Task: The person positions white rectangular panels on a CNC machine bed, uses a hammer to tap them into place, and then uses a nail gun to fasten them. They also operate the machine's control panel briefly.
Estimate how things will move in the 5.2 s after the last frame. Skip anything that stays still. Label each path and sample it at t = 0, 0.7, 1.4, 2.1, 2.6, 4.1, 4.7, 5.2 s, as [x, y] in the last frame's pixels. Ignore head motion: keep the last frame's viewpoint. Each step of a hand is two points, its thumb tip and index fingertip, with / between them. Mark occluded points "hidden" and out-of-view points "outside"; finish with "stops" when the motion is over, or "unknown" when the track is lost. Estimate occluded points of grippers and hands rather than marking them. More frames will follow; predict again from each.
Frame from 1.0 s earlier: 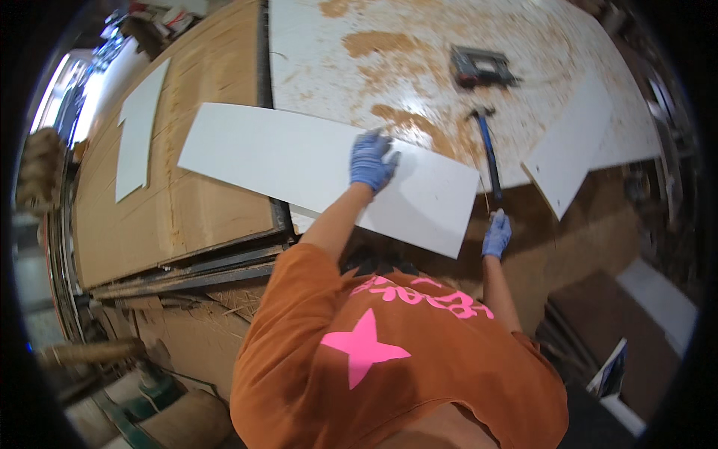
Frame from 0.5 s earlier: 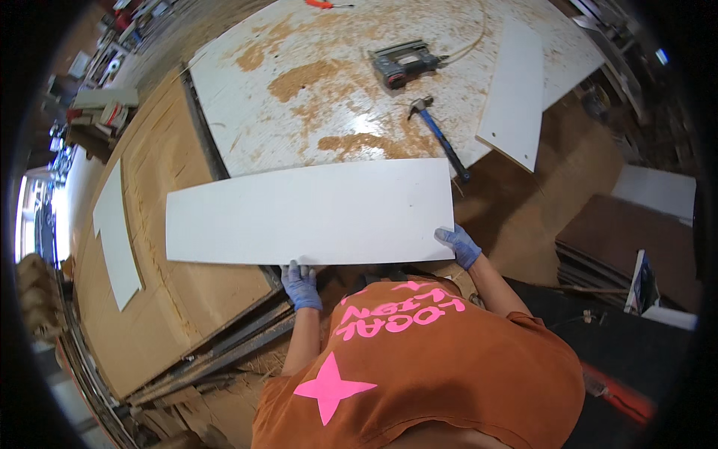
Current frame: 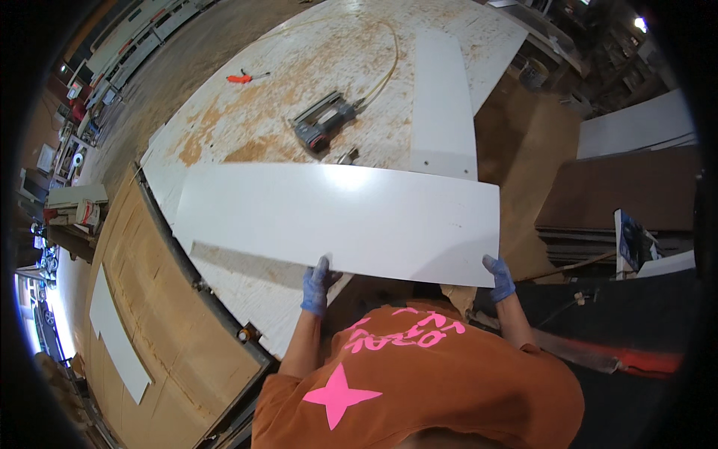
long white panel with curved edge: [342, 221] [458, 108] [424, 52] stops
orange air blow gun: [241, 79] [241, 79] [241, 79] [241, 79] [241, 79] [333, 176] [317, 179] [284, 213]
yellowish air hose: [396, 56] [396, 56] [396, 56] [396, 56] [396, 56] [389, 46] [398, 46] [375, 28]
left hand: [324, 258]/[330, 258] [439, 136]/[429, 131] [330, 185]/[310, 181] [304, 194]/[284, 192] [306, 191]/[286, 190] [343, 140]/[327, 141] [320, 144]/[298, 148] [266, 180]/[273, 186]
right hand: [485, 257]/[477, 244] [507, 187]/[498, 188] [407, 122]/[405, 110] [290, 81]/[289, 71] [277, 85]/[277, 83] [355, 126]/[354, 124] [369, 102]/[365, 102] [338, 154]/[329, 148]

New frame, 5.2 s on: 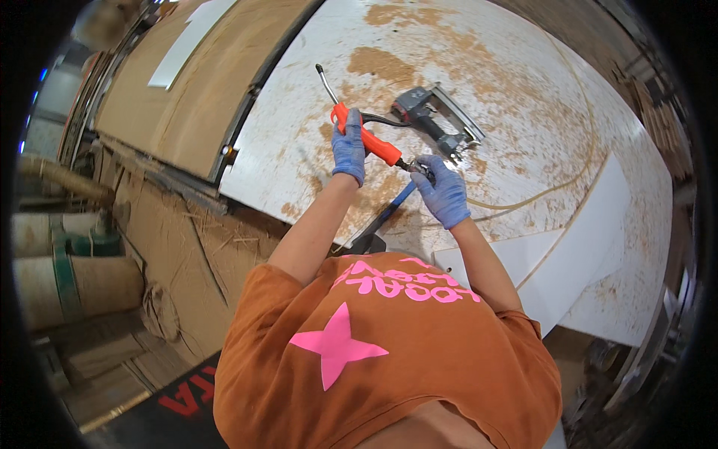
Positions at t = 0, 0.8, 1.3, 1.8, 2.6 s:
orange air blow gun: [365, 135] [289, 201] [251, 248] [252, 256] [257, 240]
yellowish air hose: [578, 174] [437, 175] [229, 180] [213, 141] [270, 115]
left hand: [353, 110]/[357, 118] [248, 208]/[232, 208] [199, 272]/[197, 265] [195, 272]/[203, 277] [204, 249]/[209, 255]
right hand: [414, 175]/[420, 162] [296, 231]/[297, 218] [224, 256]/[229, 249] [224, 269]/[220, 256] [234, 250]/[241, 237]

